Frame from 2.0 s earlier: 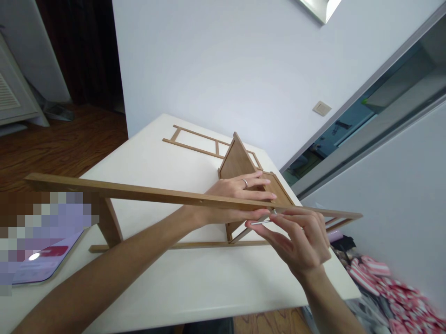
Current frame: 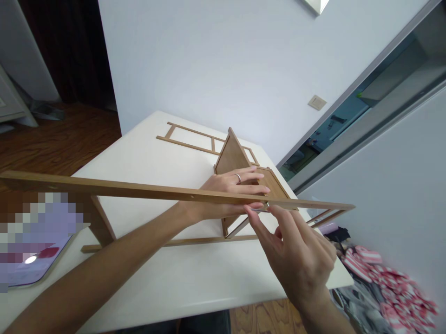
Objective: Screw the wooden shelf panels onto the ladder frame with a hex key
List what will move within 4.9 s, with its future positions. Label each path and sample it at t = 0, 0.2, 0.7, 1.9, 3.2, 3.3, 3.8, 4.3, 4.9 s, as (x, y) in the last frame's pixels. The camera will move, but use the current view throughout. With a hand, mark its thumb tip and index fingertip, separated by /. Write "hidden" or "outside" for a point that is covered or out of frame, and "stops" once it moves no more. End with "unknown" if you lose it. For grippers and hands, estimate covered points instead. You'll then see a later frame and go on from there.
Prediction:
silver hex key: (259, 209) (259, 208) (261, 207) (262, 206) hidden hidden (268, 203) stops
right hand: (249, 209)/(267, 212) (250, 209)/(267, 214) (253, 207)/(268, 216) (252, 205)/(267, 215) (262, 202)/(272, 219) (264, 202)/(273, 219) (271, 200)/(278, 189) (275, 200)/(276, 190) (277, 199)/(277, 191)

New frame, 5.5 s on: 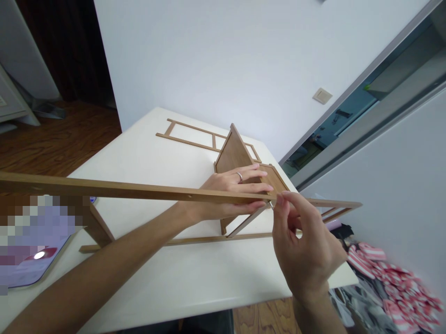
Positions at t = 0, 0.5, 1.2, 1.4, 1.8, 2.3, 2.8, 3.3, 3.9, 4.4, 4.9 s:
silver hex key: (272, 205) (273, 206) (273, 207) (275, 208) (277, 209) (284, 208) (284, 210) (283, 213) stops
right hand: (282, 198)/(283, 193) (283, 198)/(284, 195) (282, 198)/(287, 195) (282, 199)/(289, 195) (283, 198)/(293, 196) (275, 207)/(299, 198) (277, 208)/(297, 203) (276, 209)/(296, 205) (277, 209)/(294, 208) (278, 210)/(293, 209) (279, 211)/(287, 213)

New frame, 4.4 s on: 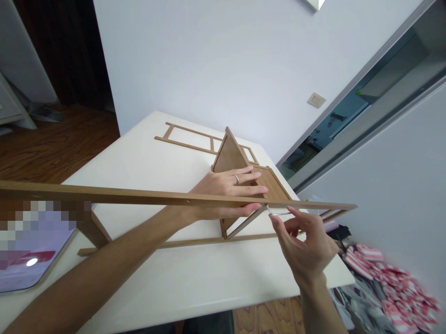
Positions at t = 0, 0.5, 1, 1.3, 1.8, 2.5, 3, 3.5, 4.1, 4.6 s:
wooden shelf panel: (229, 163) (230, 163) (229, 164) (229, 164) (230, 164) (229, 162) (232, 162) (235, 162) (237, 164) (238, 165)
left hand: (256, 203)/(264, 190) (256, 202)/(264, 192) (256, 202)/(264, 192) (256, 201)/(263, 191) (255, 207)/(268, 189) (247, 208)/(268, 193) (255, 206)/(269, 194) (256, 221)/(271, 188) (259, 218)/(268, 185) (260, 218)/(269, 185)
right hand: (273, 211)/(287, 209) (274, 211)/(282, 213) (271, 213)/(272, 220) (270, 213)/(272, 222) (270, 214)/(271, 224) (270, 213)/(271, 220) (271, 214)/(274, 222) stops

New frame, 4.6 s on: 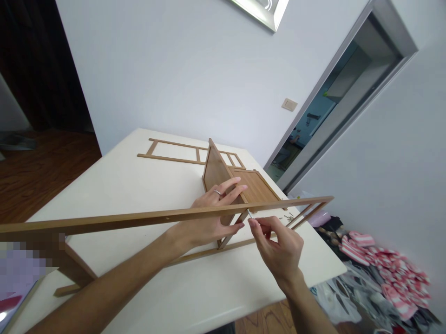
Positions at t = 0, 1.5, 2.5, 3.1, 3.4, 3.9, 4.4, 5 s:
wooden ladder frame: (195, 212) (196, 214) (197, 214) (199, 214) (199, 214) (198, 214) (202, 220) (216, 229)
silver hex key: (252, 217) (251, 216) (243, 225) (241, 225) (241, 225) (241, 225) (241, 226) (244, 231)
right hand: (251, 217)/(255, 225) (250, 219)/(252, 244) (250, 218)/(235, 239) (235, 227)/(232, 239) (229, 231)/(233, 233) (232, 226)/(248, 216) (235, 221)/(250, 216) (233, 222)/(252, 228)

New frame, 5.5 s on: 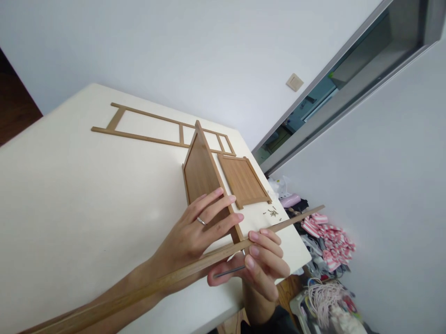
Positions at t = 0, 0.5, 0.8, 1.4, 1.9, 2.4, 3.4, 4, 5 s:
wooden ladder frame: (196, 266) (192, 267) (192, 266) (190, 267) (188, 265) (189, 264) (191, 263) (193, 262) (192, 254)
left hand: (232, 249)/(240, 218) (233, 251)/(240, 218) (232, 250)/(240, 217) (232, 245)/(240, 238) (235, 248)/(239, 218) (234, 243)/(240, 237) (235, 244)/(238, 242) (237, 253)/(248, 239) (239, 252)/(247, 232)
right hand: (223, 257)/(245, 264) (219, 255)/(241, 259) (217, 255)/(244, 256) (215, 263)/(244, 256) (211, 260)/(246, 256) (220, 253)/(245, 256) (223, 256)/(246, 257) (213, 258)/(244, 259) (224, 242)/(241, 258)

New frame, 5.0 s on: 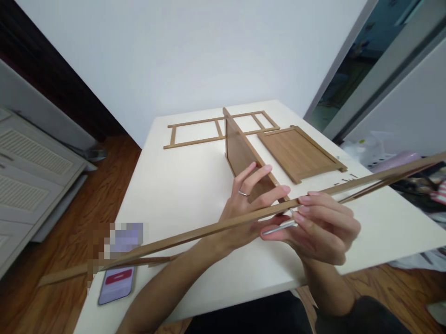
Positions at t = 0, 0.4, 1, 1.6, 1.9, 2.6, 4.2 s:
silver hex key: (279, 227) (277, 229) (276, 229) (277, 229) (276, 230) (273, 233) (277, 289)
left hand: (289, 217)/(291, 196) (285, 214)/(290, 194) (283, 216)/(285, 193) (282, 216)/(284, 194) (284, 218)/(285, 193) (280, 218)/(285, 193) unknown
right hand: (270, 209)/(290, 221) (267, 211)/(290, 221) (266, 216)/(289, 221) (264, 217)/(289, 222) (264, 213)/(287, 225) (281, 218)/(277, 221) (297, 283)/(285, 252)

